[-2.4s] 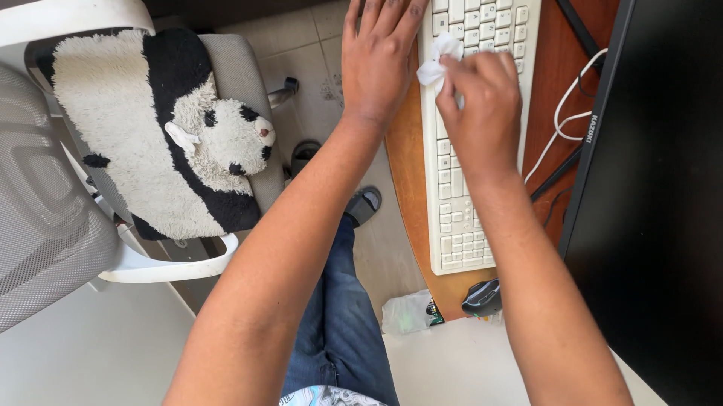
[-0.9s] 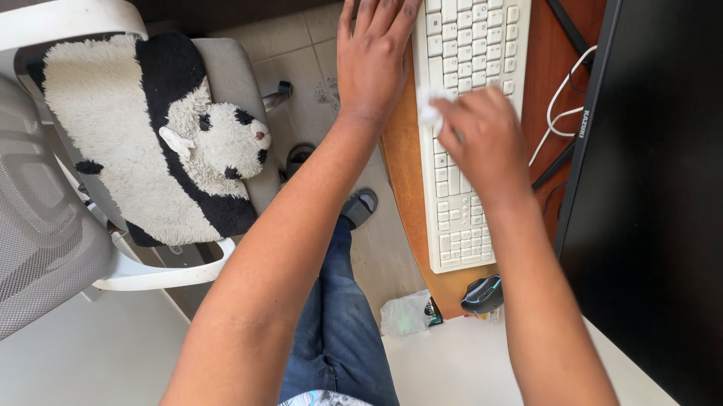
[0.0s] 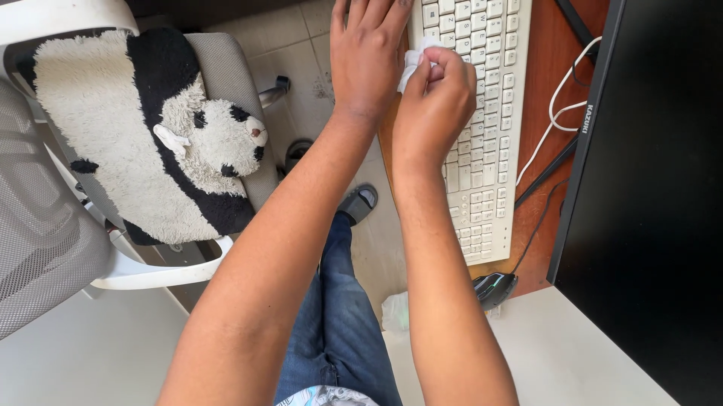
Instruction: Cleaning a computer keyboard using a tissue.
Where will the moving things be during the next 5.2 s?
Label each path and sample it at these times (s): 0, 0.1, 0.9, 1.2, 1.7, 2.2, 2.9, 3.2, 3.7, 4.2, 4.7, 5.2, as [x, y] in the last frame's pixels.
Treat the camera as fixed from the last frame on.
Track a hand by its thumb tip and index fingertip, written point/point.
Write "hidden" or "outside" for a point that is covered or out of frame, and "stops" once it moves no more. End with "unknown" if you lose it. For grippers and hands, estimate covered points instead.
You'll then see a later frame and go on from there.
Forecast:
crumpled white tissue: [416, 64] [417, 81] [448, 147] [438, 128] [429, 123] [420, 74] [417, 155] [423, 64] [465, 21] [448, 10] [439, 11] [438, 23]
right hand: [425, 65]/[427, 55] [428, 85]/[429, 75] [453, 152]/[456, 142] [451, 127]/[448, 126] [441, 115]/[442, 119] [434, 74]/[430, 55] [423, 168]/[426, 142] [438, 76]/[427, 50] [460, 26]/[466, 16] [446, 2]/[449, 0] [442, 4]/[436, 3] [439, 20]/[433, 10]

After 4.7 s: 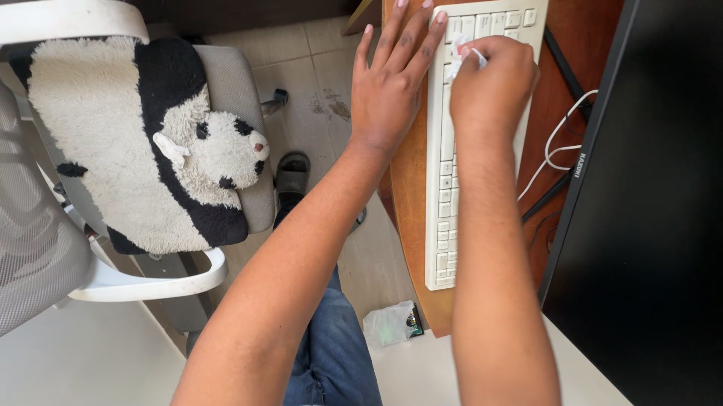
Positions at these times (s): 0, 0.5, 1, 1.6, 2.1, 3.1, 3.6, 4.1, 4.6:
crumpled white tissue: [467, 54] [465, 65] [483, 79] [507, 64] [472, 68] [460, 54] [445, 65] [452, 141] [455, 234]
left hand: [414, 60]/[443, 12] [414, 60]/[441, 12] [409, 60]/[443, 14] [408, 59]/[439, 13] [410, 60]/[441, 16] [411, 61]/[438, 16] [409, 61]/[438, 19] [411, 65]/[442, 24] [409, 67]/[440, 27]
right hand: [470, 48]/[464, 47] [466, 63]/[461, 54] [489, 80]/[482, 72] [503, 65]/[515, 51] [472, 71]/[476, 60] [454, 46]/[455, 43] [465, 56]/[460, 58] [458, 139]/[457, 123] [464, 232]/[461, 218]

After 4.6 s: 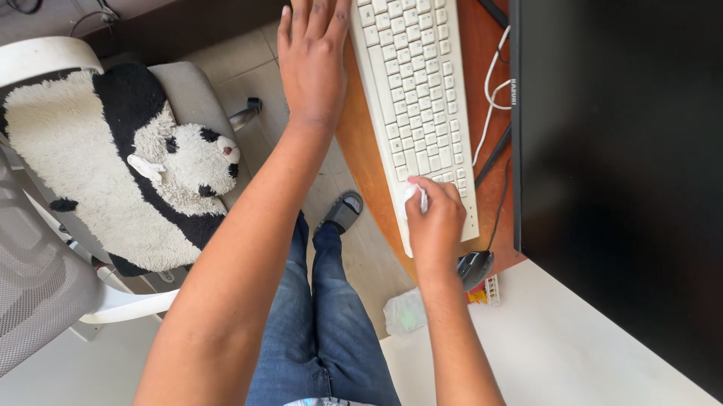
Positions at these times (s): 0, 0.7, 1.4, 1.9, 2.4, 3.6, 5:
crumpled white tissue: [412, 195] [434, 123] [434, 115] [437, 119] [421, 102] stops
left hand: [328, 38]/outside [375, 65]/[339, 14] [371, 66]/[343, 16] [367, 66]/[337, 11] [362, 68]/[335, 20] [374, 68]/[347, 32] unknown
right hand: [421, 192]/[415, 178] [425, 116]/[428, 112] [420, 110]/[426, 111] [436, 113]/[442, 99] [421, 95]/[422, 91] [423, 102]/[430, 102] [427, 95]/[435, 96]

